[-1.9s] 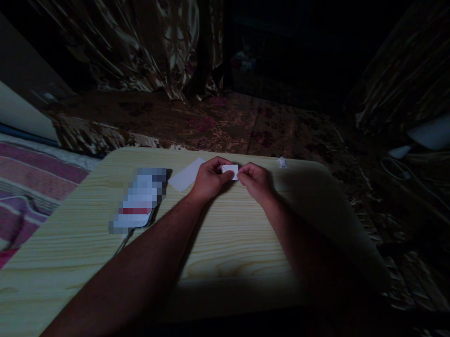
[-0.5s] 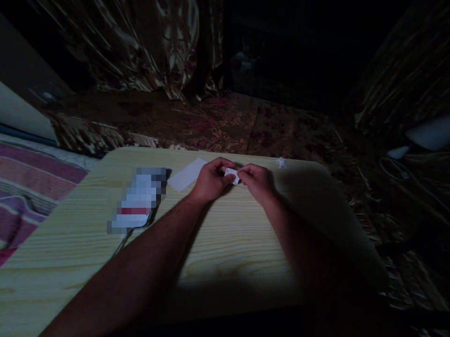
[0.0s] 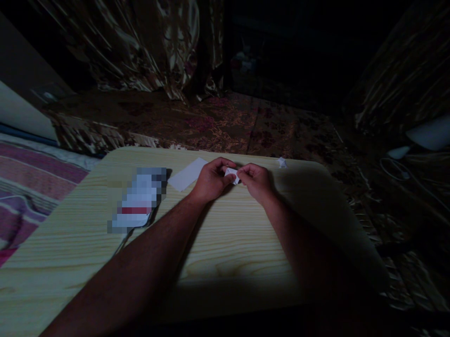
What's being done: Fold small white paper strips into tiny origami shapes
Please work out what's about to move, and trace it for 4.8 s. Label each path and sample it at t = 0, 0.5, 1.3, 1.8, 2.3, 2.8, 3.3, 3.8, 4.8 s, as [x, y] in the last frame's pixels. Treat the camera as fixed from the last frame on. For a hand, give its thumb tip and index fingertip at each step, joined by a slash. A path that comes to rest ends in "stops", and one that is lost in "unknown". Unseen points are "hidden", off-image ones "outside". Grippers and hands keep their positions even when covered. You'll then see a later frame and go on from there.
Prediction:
left hand: [238, 177]/[235, 167] [236, 172]/[234, 174] [236, 171]/[233, 173] [236, 172]/[233, 174] [235, 170]/[232, 172] [235, 171]/[233, 172] [234, 171]/[232, 172] [232, 172]/[230, 174] [231, 168]/[229, 171]

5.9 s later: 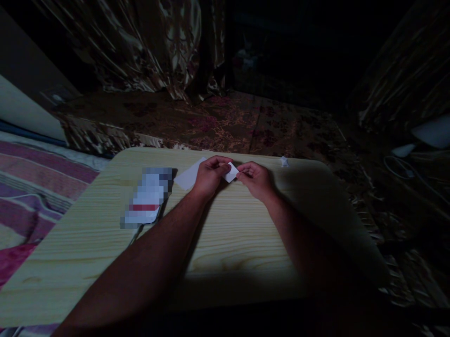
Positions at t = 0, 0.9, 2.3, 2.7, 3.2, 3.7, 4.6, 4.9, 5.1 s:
small folded white paper: [231, 172] [233, 176] [238, 177] stops
left hand: [232, 168]/[231, 163] [235, 171]/[235, 166] [238, 179]/[238, 168] [238, 179]/[237, 168] [241, 180]/[238, 171] [241, 180]/[238, 171] [238, 171]/[234, 172] stops

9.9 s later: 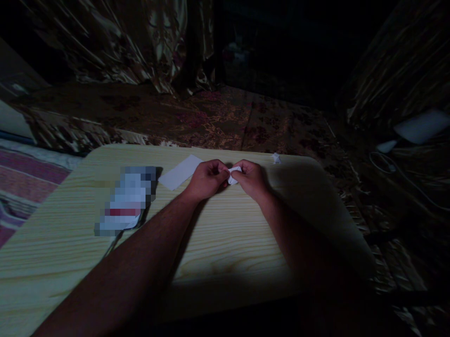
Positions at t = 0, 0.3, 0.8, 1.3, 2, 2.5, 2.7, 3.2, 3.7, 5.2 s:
small folded white paper: [234, 175] [234, 176] [230, 167] [232, 170] [226, 161] [225, 164] stops

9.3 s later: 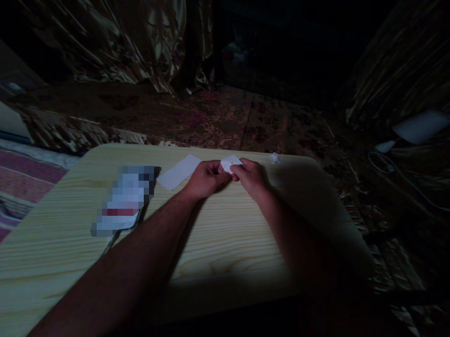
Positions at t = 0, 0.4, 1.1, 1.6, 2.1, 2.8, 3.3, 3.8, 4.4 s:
small folded white paper: [231, 164] [231, 165] [228, 161] [222, 170] [221, 172] [222, 176] [227, 175] stops
left hand: [233, 176]/[224, 178] [232, 177]/[225, 178] [230, 173]/[222, 174] [222, 163]/[220, 163] [222, 163]/[223, 161] [226, 167]/[224, 165] [228, 174]/[228, 166] stops
right hand: [232, 168]/[232, 171] [231, 170]/[232, 171] [231, 170]/[233, 172] [227, 176]/[231, 178] [230, 169]/[230, 167] [227, 173]/[228, 171] [228, 169]/[232, 169] stops

